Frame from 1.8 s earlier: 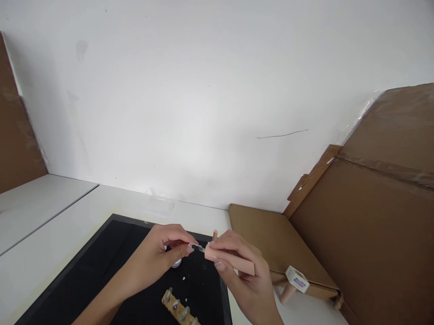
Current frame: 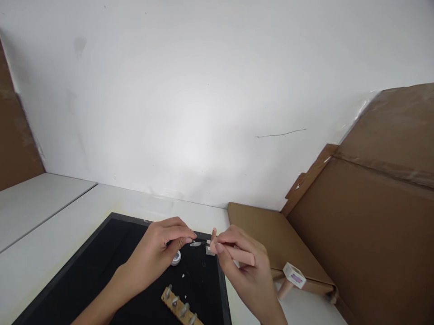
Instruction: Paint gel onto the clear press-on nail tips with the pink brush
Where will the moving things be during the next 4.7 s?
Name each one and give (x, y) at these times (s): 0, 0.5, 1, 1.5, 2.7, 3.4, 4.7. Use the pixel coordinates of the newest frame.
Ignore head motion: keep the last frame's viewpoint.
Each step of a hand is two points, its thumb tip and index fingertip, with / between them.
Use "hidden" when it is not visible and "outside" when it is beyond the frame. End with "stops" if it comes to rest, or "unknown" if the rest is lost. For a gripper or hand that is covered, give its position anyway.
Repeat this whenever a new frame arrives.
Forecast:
pink gel brush: (231, 253) (230, 250) (232, 251) (237, 255) (234, 260) (234, 264) (249, 262)
clear nail tip on stand: (195, 244) (196, 247) (195, 245) (196, 240) (194, 240) (196, 237) (205, 247)
left hand: (186, 234)/(200, 243) (182, 232)/(200, 242) (182, 232)/(198, 242) (190, 234)/(197, 244) (198, 242)/(199, 248) (198, 242)/(199, 251) (199, 248)/(203, 256)
right hand: (218, 240)/(216, 253) (218, 238)/(213, 246) (219, 243)/(214, 251) (221, 243)/(215, 247) (221, 247)/(215, 250) (219, 248)/(211, 251) (231, 243)/(225, 261)

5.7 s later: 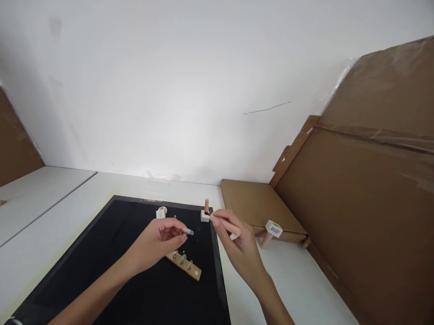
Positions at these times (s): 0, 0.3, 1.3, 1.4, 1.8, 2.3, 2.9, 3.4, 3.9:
pink gel brush: (225, 225) (218, 264) (215, 281) (213, 280) (214, 274) (204, 275) (200, 281) (162, 265) (149, 262)
clear nail tip on stand: (189, 232) (191, 247) (198, 285) (198, 284) (200, 273) (196, 270) (196, 271) (196, 271) (188, 281)
clear nail tip on stand: (169, 247) (169, 247) (169, 247) (169, 247) (169, 247) (169, 247) (169, 247) (165, 251) (161, 255)
left hand: (190, 236)/(190, 236) (195, 280)/(196, 282) (201, 287)/(199, 281) (201, 288)/(199, 279) (198, 288)/(197, 280) (188, 279)/(185, 287) (202, 297)/(201, 308) (162, 274)/(167, 286) (148, 273)/(154, 278)
right hand: (214, 218)/(209, 219) (209, 259)/(203, 249) (197, 284)/(203, 270) (197, 283)/(202, 268) (201, 271)/(201, 259) (198, 274)/(193, 258) (200, 288)/(193, 259) (200, 279)/(203, 255) (196, 278)/(193, 271)

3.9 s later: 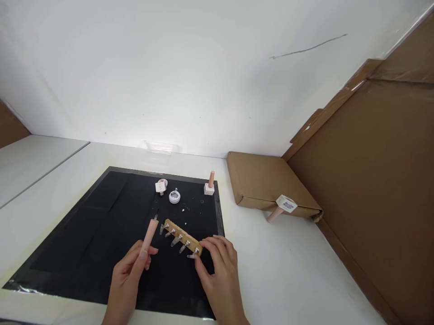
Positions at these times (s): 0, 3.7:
pink gel brush: (149, 236) (162, 248)
left hand: (148, 248)/(156, 251) (159, 261)/(169, 271)

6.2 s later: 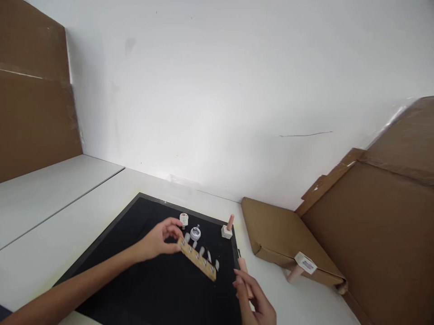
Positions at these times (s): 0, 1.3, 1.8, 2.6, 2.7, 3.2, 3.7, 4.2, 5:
pink gel brush: (245, 275) (243, 252) (234, 255) (228, 275) (227, 275) (221, 276) (215, 271) (216, 276) (223, 263)
clear nail tip on stand: (216, 266) (227, 296) (227, 296) hidden hidden hidden hidden hidden hidden
clear nail tip on stand: (186, 239) (197, 271) stops
wooden nail tip holder: (198, 260) (208, 287) stops
white square gel bottle: (184, 219) (187, 225) (189, 222) (198, 237) (198, 238) (200, 240) (201, 246) (205, 251) (196, 238)
left hand: (181, 250)/(181, 227) (181, 228)/(188, 222) (185, 227)/(187, 218) (193, 240)/(194, 234) (192, 240)/(194, 237) (195, 245)/(196, 240) (198, 253)/(196, 243) (202, 261)/(201, 248) (193, 243)/(191, 238)
right hand: (235, 278)/(231, 273) (238, 253)/(232, 254) (231, 258)/(221, 250) (227, 280)/(220, 263) (227, 279)/(219, 264) (223, 282)/(213, 276) (221, 278)/(209, 270) (217, 280)/(206, 272) (231, 261)/(219, 260)

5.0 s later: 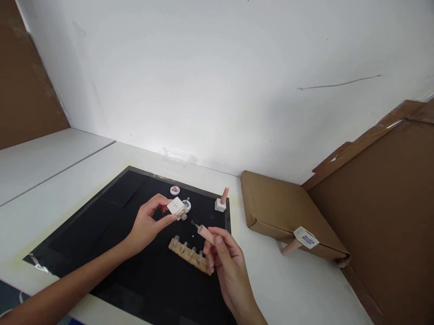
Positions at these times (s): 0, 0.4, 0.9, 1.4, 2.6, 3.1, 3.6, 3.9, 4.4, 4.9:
pink gel brush: (207, 235) (205, 235) (207, 238) (197, 242) (202, 248) (200, 246) (203, 247) (204, 246) (207, 248) (209, 247)
white square gel bottle: (177, 208) (177, 209) (179, 212) (182, 219) (194, 228) (189, 220) (180, 210) (178, 209) (176, 208) (172, 196)
left hand: (176, 213)/(175, 208) (176, 213)/(176, 207) (178, 218)/(176, 211) (179, 227)/(182, 218) (184, 236)/(194, 224) (184, 231)/(187, 212) (178, 218)/(177, 203) (177, 218)/(176, 203) (173, 214)/(175, 202) (171, 203)/(173, 189)
right hand: (216, 233)/(205, 231) (213, 234)/(204, 232) (208, 237)/(200, 233) (195, 242)/(193, 231) (199, 245)/(192, 249) (202, 248)/(195, 255) (202, 249)/(197, 252) (200, 249)/(198, 246) (202, 253)/(204, 248) (202, 249)/(206, 247)

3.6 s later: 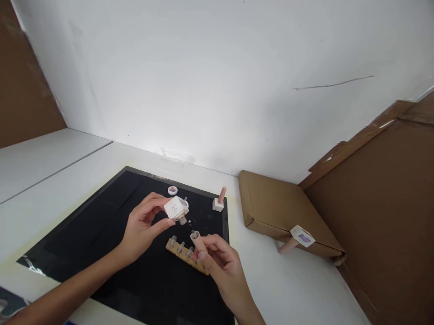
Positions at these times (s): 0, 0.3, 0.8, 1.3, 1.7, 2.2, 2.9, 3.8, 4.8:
pink gel brush: (200, 246) (201, 245) (204, 247) (206, 246) (214, 235) (214, 234) (214, 232) (215, 228) (239, 193)
clear nail tip on stand: (173, 241) (173, 241) (173, 241) (173, 241) (173, 241) (173, 241) (173, 241) (173, 241) (188, 183)
white square gel bottle: (176, 209) (174, 208) (172, 207) (168, 195) (163, 190) (164, 196) stops
left hand: (175, 217)/(174, 202) (174, 217)/(173, 202) (170, 213)/(172, 201) (168, 202)/(170, 188) (162, 194)/(167, 186) (160, 200)/(167, 196) (156, 213)/(167, 211) (176, 248)/(175, 246) (191, 188)/(194, 193)
right hand: (198, 248)/(194, 251) (197, 248)/(196, 245) (199, 252)/(201, 247) (200, 248)/(203, 246) (208, 237)/(210, 233) (208, 235)/(211, 230) (207, 231)/(209, 227) (209, 226)/(211, 225) (232, 191)/(234, 180)

